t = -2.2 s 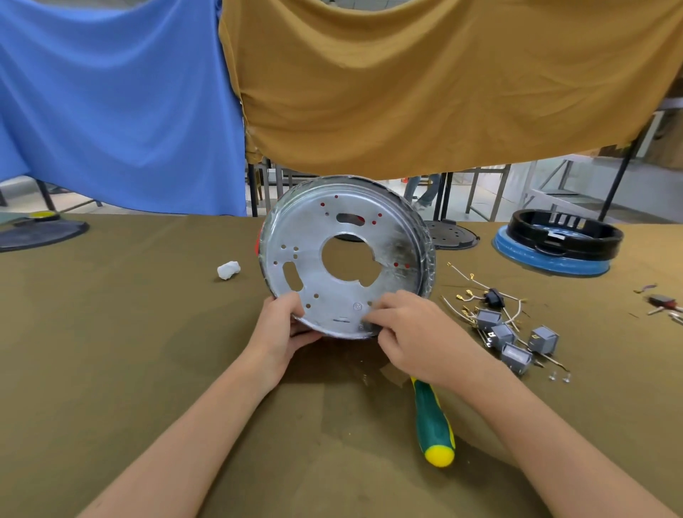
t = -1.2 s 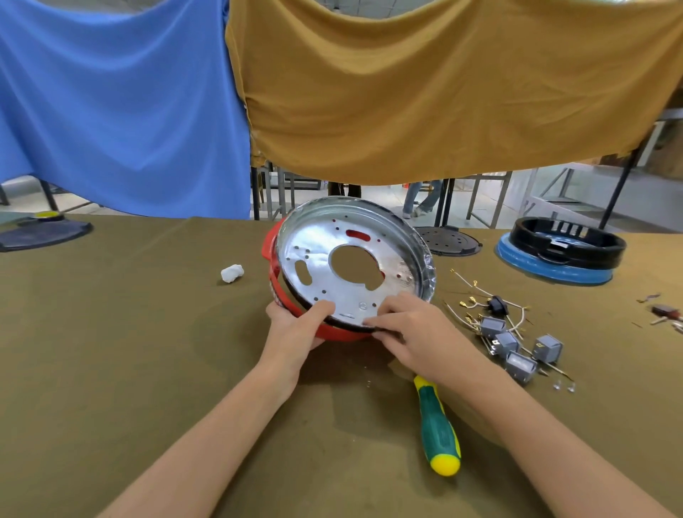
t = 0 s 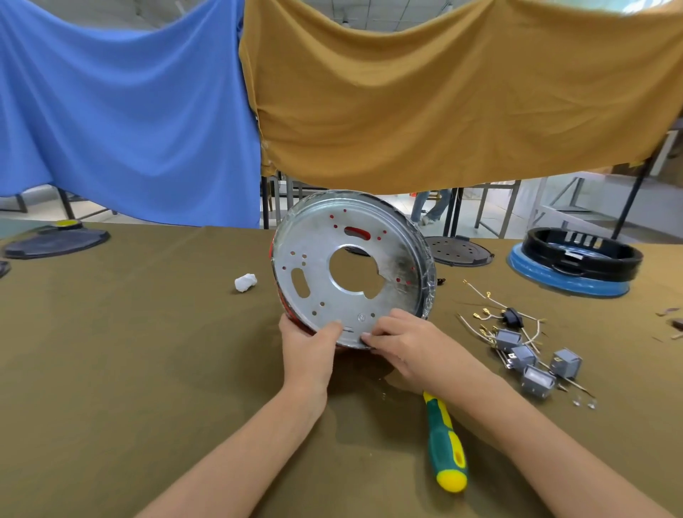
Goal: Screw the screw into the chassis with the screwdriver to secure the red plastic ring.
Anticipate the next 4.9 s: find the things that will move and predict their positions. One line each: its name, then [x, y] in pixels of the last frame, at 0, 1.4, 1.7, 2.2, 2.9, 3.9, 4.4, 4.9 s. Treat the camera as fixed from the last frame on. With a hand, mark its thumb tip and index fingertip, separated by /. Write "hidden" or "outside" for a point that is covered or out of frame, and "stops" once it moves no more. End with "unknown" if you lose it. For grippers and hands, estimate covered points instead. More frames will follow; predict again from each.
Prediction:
round metal chassis with red plastic ring: [353, 269] [355, 260] [353, 258] [349, 260] [313, 249] [297, 245] [303, 244] [315, 245]
green and yellow screwdriver: [441, 425] [441, 425] [441, 425] [441, 425] [436, 368] [398, 341] [398, 340] [393, 344]
left hand: [343, 327]/[313, 303] [337, 315]/[311, 295] [335, 314]/[312, 294] [331, 315]/[308, 295] [297, 302]/[266, 285] [283, 299]/[251, 285] [289, 299]/[257, 283] [294, 300]/[263, 278]
right hand: [376, 350]/[364, 339] [368, 348]/[362, 338] [365, 345]/[359, 335] [367, 347]/[360, 326] [415, 352]/[428, 343] [392, 342]/[392, 335] [392, 342]/[391, 334] [385, 346]/[385, 341]

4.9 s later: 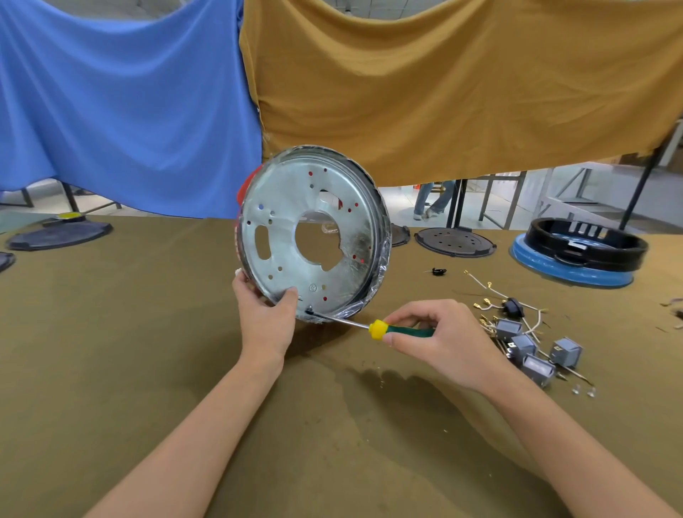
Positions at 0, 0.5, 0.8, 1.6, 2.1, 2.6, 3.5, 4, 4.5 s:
round metal chassis with red plastic ring: [314, 235] [303, 236] [300, 238] [301, 240] [309, 244] stops
green and yellow screwdriver: [387, 330] [391, 329] [392, 329] [383, 331] [382, 328] [386, 317] [386, 312] [387, 308] [387, 305]
right hand: [383, 335]/[383, 329] [387, 334]/[387, 328] [388, 333]/[389, 328] [380, 339]/[382, 325] [399, 341]/[378, 327] [399, 299]/[410, 311] [408, 298]/[412, 304] [411, 311]/[416, 292] [411, 306]/[418, 293]

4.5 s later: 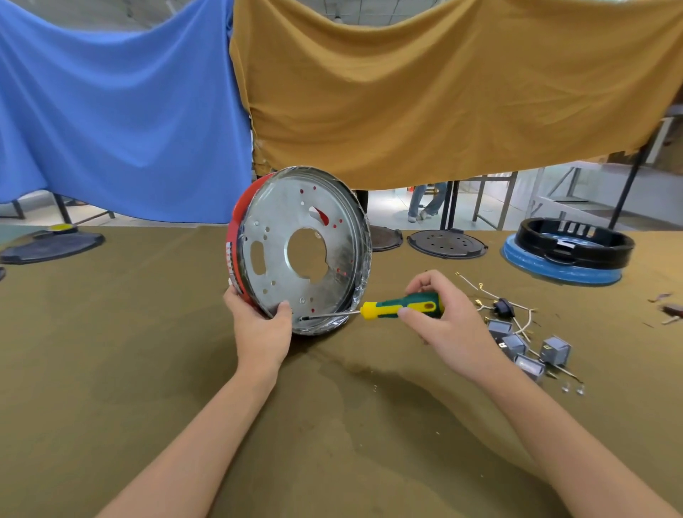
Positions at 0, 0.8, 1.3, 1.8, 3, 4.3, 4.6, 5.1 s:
green and yellow screwdriver: [378, 310] [377, 317] [377, 314] [376, 319] [370, 317] [369, 330] [365, 324] [364, 334]
right hand: [401, 309]/[408, 296] [400, 303]/[408, 311] [397, 305]/[403, 303] [400, 321]/[401, 306] [387, 312]/[399, 314] [382, 317]/[396, 340] [378, 333]/[391, 321] [370, 344]/[386, 331]

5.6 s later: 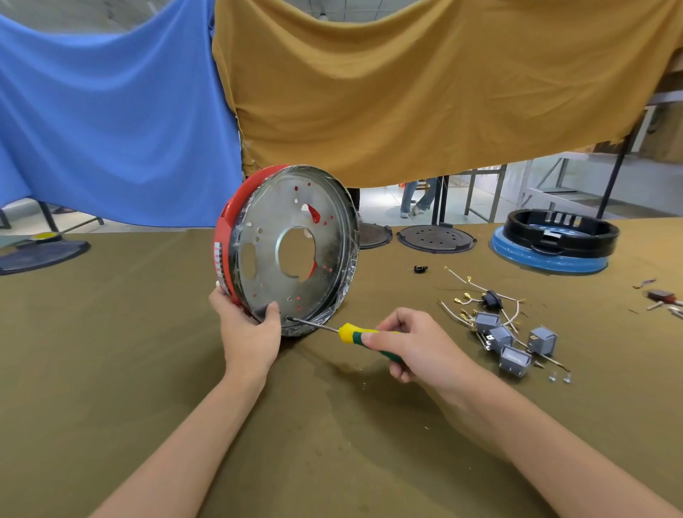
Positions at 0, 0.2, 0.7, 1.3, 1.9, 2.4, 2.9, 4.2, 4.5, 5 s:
round metal chassis with red plastic ring: [289, 251] [278, 251] [293, 251] [287, 251] [287, 247] [322, 256] [344, 268] [342, 271] [353, 267] [353, 267]
green and yellow screwdriver: [355, 335] [351, 337] [357, 338] [352, 340] [347, 337] [452, 269] [456, 269] [450, 276] [457, 283] [456, 284]
left hand: [272, 302]/[239, 284] [268, 305]/[232, 287] [275, 303]/[242, 281] [273, 303]/[237, 283] [266, 297]/[232, 275] [275, 287]/[270, 278] [288, 287]/[288, 279] [277, 283]/[280, 276] [313, 303]/[292, 267] [297, 287]/[276, 273]
right hand: [361, 334]/[378, 336] [351, 340]/[371, 335] [361, 331]/[376, 340] [356, 332]/[373, 341] [358, 323]/[356, 329] [414, 272]/[428, 290] [417, 291]/[429, 284] [414, 282]/[419, 279] [419, 295]/[425, 286] [416, 289]/[424, 285]

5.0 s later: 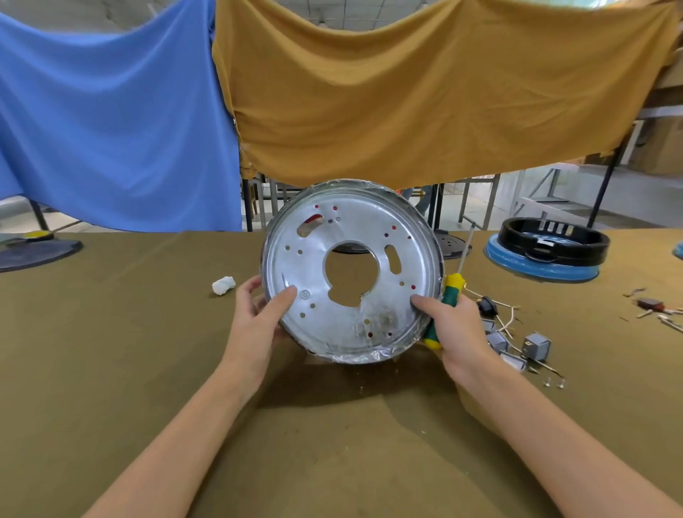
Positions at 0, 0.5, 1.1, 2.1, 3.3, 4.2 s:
round metal chassis with red plastic ring: [351, 271] [352, 255] [353, 248] [356, 248] [366, 240] [343, 229]
left hand: [295, 289]/[274, 276] [319, 330]/[307, 290] [311, 325]/[311, 294] [323, 319]/[306, 281] [352, 325]/[328, 286] [321, 304]/[314, 281]
right hand: [414, 294]/[421, 289] [407, 295]/[420, 286] [409, 286]/[425, 279] [416, 284]/[429, 279] [417, 286]/[431, 285] [410, 274]/[419, 273]

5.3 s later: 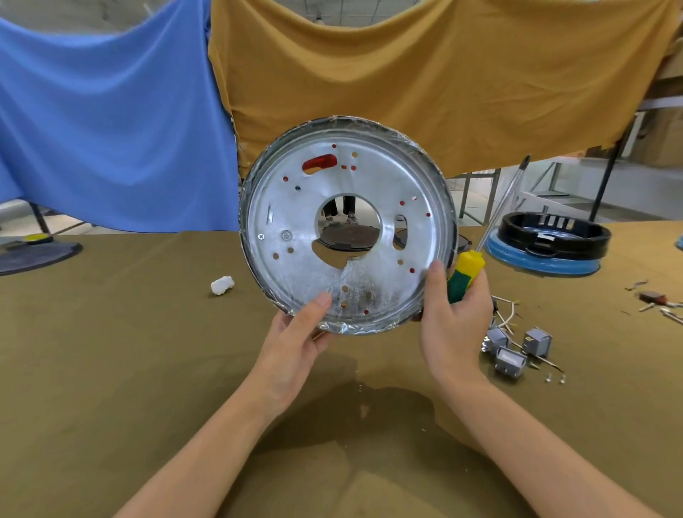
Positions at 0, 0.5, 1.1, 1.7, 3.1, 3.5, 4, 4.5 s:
round metal chassis with red plastic ring: [348, 225] [346, 225] [345, 228] [348, 246] [342, 266] [334, 260] [345, 255] [350, 259]
green and yellow screwdriver: [466, 270] [465, 271] [460, 272] [455, 286] [512, 293] [372, 283] [374, 287] [366, 298]
small metal screw: [260, 236] [258, 236] [259, 236] [270, 248] [269, 253] hidden hidden hidden
left hand: [329, 296]/[331, 280] [326, 300]/[331, 281] [321, 307]/[329, 286] [327, 305]/[312, 284] [309, 317]/[292, 297] [305, 309]/[293, 289] [312, 302]/[302, 284] [316, 304]/[305, 284]
right hand: [438, 261]/[439, 277] [436, 261]/[434, 276] [427, 263]/[430, 272] [421, 286]/[428, 288] [501, 326]/[511, 324] [336, 321]/[357, 307] [354, 324]/[364, 313] [346, 331]/[349, 311]

